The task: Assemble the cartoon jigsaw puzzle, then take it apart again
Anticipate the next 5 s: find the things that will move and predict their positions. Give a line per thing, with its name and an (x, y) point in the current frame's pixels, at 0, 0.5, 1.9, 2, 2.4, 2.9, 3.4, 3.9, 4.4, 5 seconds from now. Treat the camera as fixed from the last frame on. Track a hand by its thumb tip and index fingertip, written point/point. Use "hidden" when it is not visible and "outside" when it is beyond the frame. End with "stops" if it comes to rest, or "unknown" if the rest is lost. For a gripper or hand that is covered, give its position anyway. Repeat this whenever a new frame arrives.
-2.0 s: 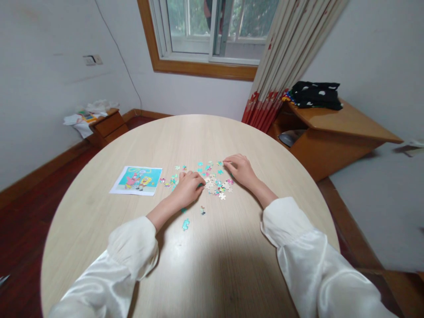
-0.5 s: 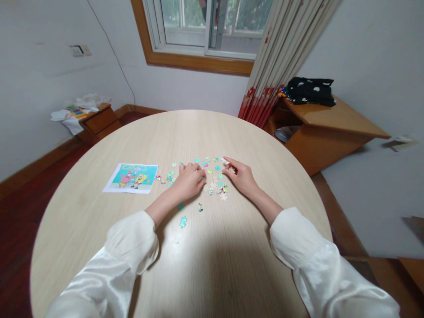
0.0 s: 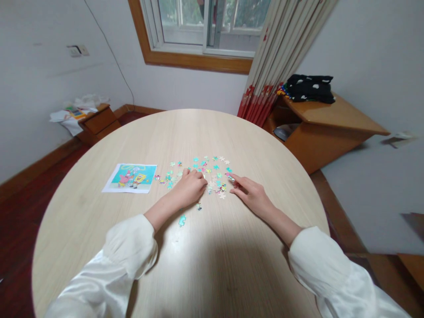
left hand: (204, 185)/(204, 189) (202, 185)/(206, 189) (202, 231)/(207, 217) (202, 231)/(206, 217) (203, 228)/(204, 218) (202, 229)/(203, 223) (201, 230)/(203, 222) (191, 198)/(193, 189) (192, 203)/(191, 188) (184, 201)/(188, 197)
right hand: (232, 189)/(227, 175) (238, 201)/(236, 193) (222, 200)/(223, 207) (221, 200)/(225, 208) (215, 187)/(214, 188) (204, 193)/(207, 195) (207, 183)/(209, 183) (209, 183)/(209, 184) (208, 182)/(208, 183) (189, 185)/(188, 183)

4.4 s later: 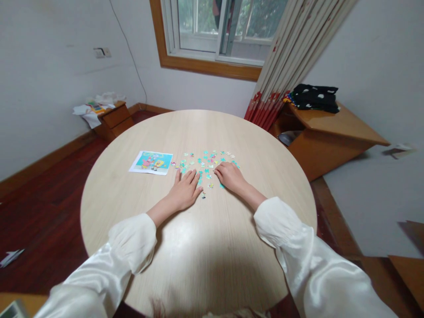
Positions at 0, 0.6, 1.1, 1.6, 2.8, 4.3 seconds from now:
left hand: (201, 187)/(201, 175) (195, 183)/(198, 182) (195, 185)/(199, 182) (191, 182)/(196, 180) (190, 182)/(194, 178) (212, 208)/(214, 195)
right hand: (215, 171)/(215, 173) (199, 172)/(198, 171) (215, 159)/(212, 159) (220, 168)/(219, 167) (234, 156)/(235, 159) (232, 180)/(229, 180)

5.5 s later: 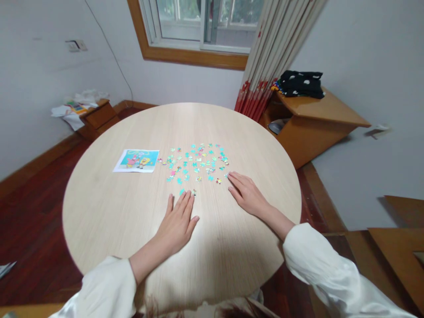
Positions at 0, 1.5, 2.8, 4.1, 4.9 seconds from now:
pink and turquoise puzzle piece: hidden (228, 164) (221, 158) hidden hidden
left hand: (197, 217)/(196, 195) (184, 190)/(187, 182) (167, 175)/(168, 178) (157, 177)/(159, 178) (158, 175)/(164, 175)
right hand: (230, 187)/(224, 176) (229, 164)/(226, 162) (222, 159)/(220, 159) (198, 160)/(198, 163) (182, 164)/(184, 167)

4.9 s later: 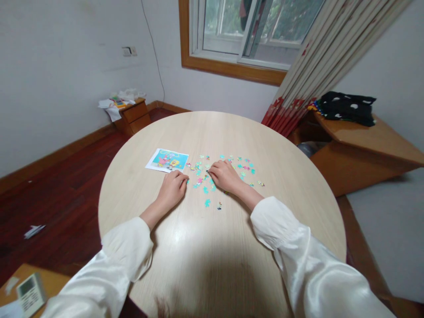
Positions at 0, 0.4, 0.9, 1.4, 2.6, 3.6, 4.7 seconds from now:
left hand: (185, 179)/(189, 179) (194, 175)/(196, 169) (197, 172)/(198, 164) (205, 175)/(202, 164) (203, 177)/(202, 168) (200, 177)/(201, 168) (227, 211)/(225, 193)
right hand: (209, 172)/(210, 175) (211, 178)/(208, 174) (206, 173)/(206, 164) (219, 168)/(226, 158) (230, 153)/(228, 156) (231, 171)/(232, 160) (236, 206)/(238, 189)

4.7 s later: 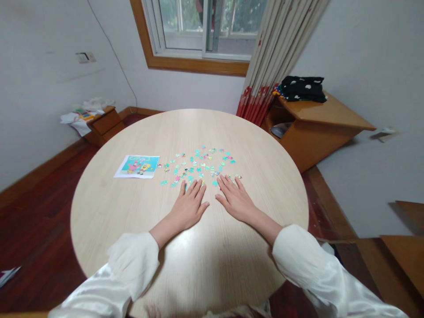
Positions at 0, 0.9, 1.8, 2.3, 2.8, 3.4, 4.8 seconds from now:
left hand: (208, 202)/(205, 186) (183, 185)/(180, 175) (180, 172)/(173, 164) (185, 169)/(181, 161) (197, 167)/(192, 159) (197, 168)/(196, 165) (186, 185)/(187, 189)
right hand: (215, 195)/(216, 180) (211, 184)/(213, 170) (224, 167)/(227, 157) (218, 159)/(219, 152) (210, 160)/(211, 152) (226, 153)/(222, 157) (213, 180)/(216, 189)

